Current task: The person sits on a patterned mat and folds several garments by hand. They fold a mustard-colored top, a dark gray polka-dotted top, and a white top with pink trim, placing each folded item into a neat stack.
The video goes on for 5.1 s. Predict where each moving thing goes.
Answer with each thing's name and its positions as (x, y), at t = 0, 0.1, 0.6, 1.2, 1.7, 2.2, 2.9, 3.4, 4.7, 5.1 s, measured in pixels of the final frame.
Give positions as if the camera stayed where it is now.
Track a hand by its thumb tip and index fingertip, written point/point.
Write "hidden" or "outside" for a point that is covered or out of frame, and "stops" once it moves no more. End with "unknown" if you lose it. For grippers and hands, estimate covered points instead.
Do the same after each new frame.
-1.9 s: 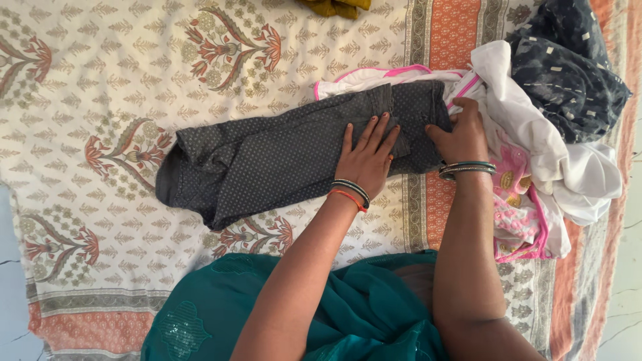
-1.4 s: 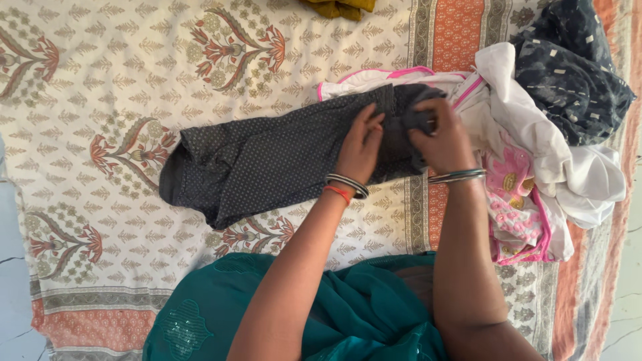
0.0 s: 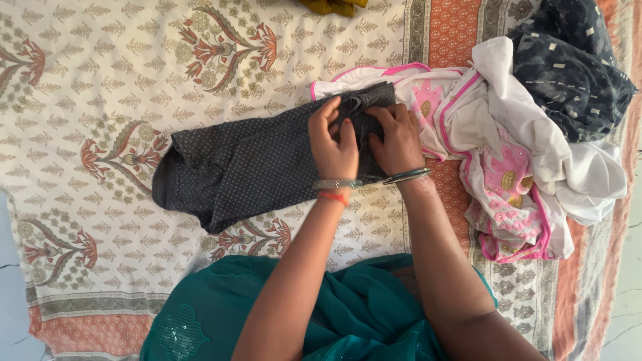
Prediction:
dark gray polka-dotted top: (279, 158) (278, 159) (279, 159) (271, 165) (263, 167) (260, 170) (261, 168) (261, 166) (237, 174) (237, 176)
left hand: (349, 124)/(341, 102) (356, 137)/(355, 111) (362, 148)/(356, 105) (345, 132)/(346, 118) (339, 136)/(329, 125) (335, 162)/(314, 136) (336, 169)/(317, 126) (335, 161)/(315, 125) (287, 144)/(259, 126) (287, 150)/(287, 124)
right hand: (374, 139)/(369, 111) (374, 136)/(369, 112) (386, 126)/(395, 111) (370, 144)/(367, 117) (355, 161)/(340, 125) (347, 161)/(327, 128) (347, 148)/(336, 112) (337, 149)/(351, 122) (317, 190)/(296, 171) (316, 197)/(298, 179)

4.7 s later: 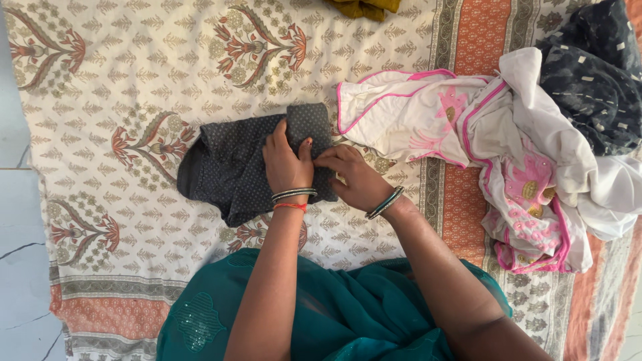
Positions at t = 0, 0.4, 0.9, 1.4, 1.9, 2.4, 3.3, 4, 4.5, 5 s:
dark gray polka-dotted top: (259, 163) (258, 166) (262, 167) (265, 166) (279, 163) (272, 167) (267, 166) (267, 168) (274, 163) (279, 169)
left hand: (309, 138)/(283, 118) (308, 144)/(310, 118) (315, 151)/(307, 126) (312, 159)/(305, 136) (315, 156)/(315, 138) (318, 138)/(300, 121) (289, 152)/(281, 128) (299, 168)/(287, 140) (295, 169)/(295, 136) (262, 178)/(226, 163)
right hand: (336, 184)/(317, 164) (335, 191)/(317, 172) (334, 164)/(337, 150) (325, 167)/(329, 146) (325, 166)/(338, 141) (316, 184)/(323, 146) (314, 199)/(301, 164) (319, 172)/(320, 139) (306, 179)/(297, 149) (281, 184)/(294, 154)

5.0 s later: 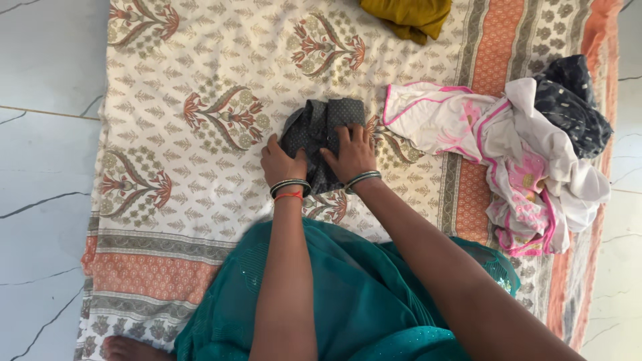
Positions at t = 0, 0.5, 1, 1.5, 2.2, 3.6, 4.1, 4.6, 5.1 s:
dark gray polka-dotted top: (321, 140) (322, 146) (341, 138) (354, 138) (351, 139) (337, 138) (331, 137) (324, 153) (321, 146)
left hand: (302, 150)/(272, 134) (300, 144)/(288, 140) (347, 160)/(335, 130) (355, 154)/(351, 132) (349, 138)/(350, 127) (333, 127)/(341, 119) (343, 131)/(348, 111) (332, 131)/(336, 113) (329, 138)/(287, 124)
right hand: (323, 151)/(338, 126) (339, 150)/(348, 128) (364, 140)/(369, 124) (381, 140)/(384, 126) (361, 155)/(374, 129) (323, 201)/(326, 181) (321, 207)/(323, 181) (337, 177)/(332, 167) (336, 164)/(349, 139)

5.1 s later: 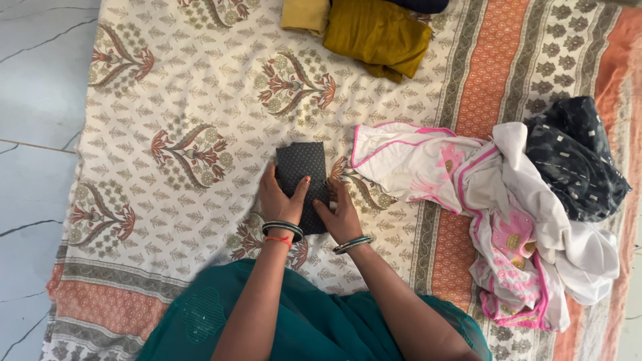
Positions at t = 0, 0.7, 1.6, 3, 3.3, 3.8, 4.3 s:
dark gray polka-dotted top: (302, 186) (388, 145) outside outside outside outside outside
left hand: (308, 178)/(269, 162) (369, 148)/(359, 137) (458, 49)/(489, 5) (451, 62)/(458, 30) (459, 91)/(454, 52) (442, 96)/(455, 62) (441, 90)/(451, 66)
right hand: (316, 203)/(332, 179) (371, 166)/(385, 148) (485, 14)/(512, 3) (474, 9)/outside (474, 7)/outside (464, 8)/outside (441, 112)/(456, 94)

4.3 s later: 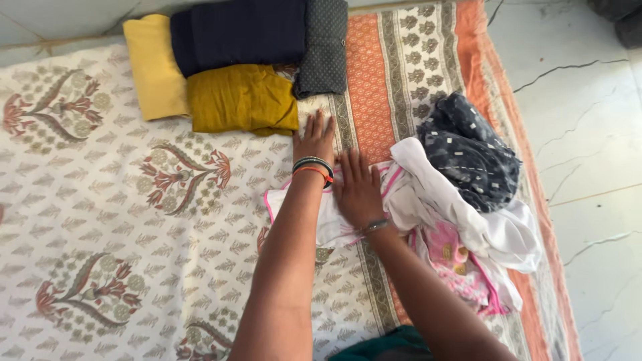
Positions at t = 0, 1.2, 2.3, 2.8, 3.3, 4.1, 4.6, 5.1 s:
white top with pink trim: (406, 216) (406, 216) (422, 199) (355, 254) (338, 242) (292, 235) (294, 229) (296, 229)
left hand: (334, 143)/(333, 116) (335, 282)/(337, 242) (327, 312)/(324, 290) (281, 281)/(285, 272) (241, 298)/(251, 285) (201, 311)/(192, 290) (240, 304)/(219, 282) (246, 310)/(244, 289)
right hand: (338, 176)/(345, 151) (343, 244)/(348, 212) (371, 224)/(374, 213) (238, 353)/(227, 326) (373, 281)/(371, 265) (338, 272)/(341, 257) (348, 282)/(348, 276) (340, 278)/(339, 265)

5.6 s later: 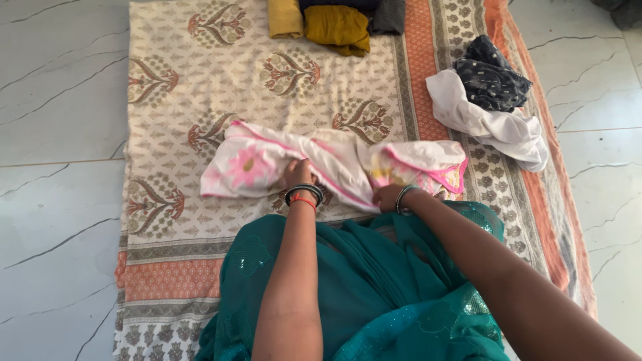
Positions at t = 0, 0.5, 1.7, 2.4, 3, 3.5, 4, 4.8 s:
white top with pink trim: (336, 165) (340, 166) (327, 137) (323, 155) (324, 151) (312, 60) (330, 156) (324, 154)
left hand: (307, 160)/(300, 159) (276, 155)/(271, 151) (244, 167)/(248, 171) (219, 190)/(222, 182) (210, 160)/(217, 150) (164, 120)/(168, 108) (227, 187)/(223, 197) (241, 187)/(206, 186)
right hand: (382, 209)/(373, 203) (393, 183)/(392, 182) (409, 153)/(419, 148) (415, 160)/(416, 163) (417, 119)/(419, 118) (500, 42)/(492, 33) (418, 158)/(433, 137) (335, 149)/(337, 127)

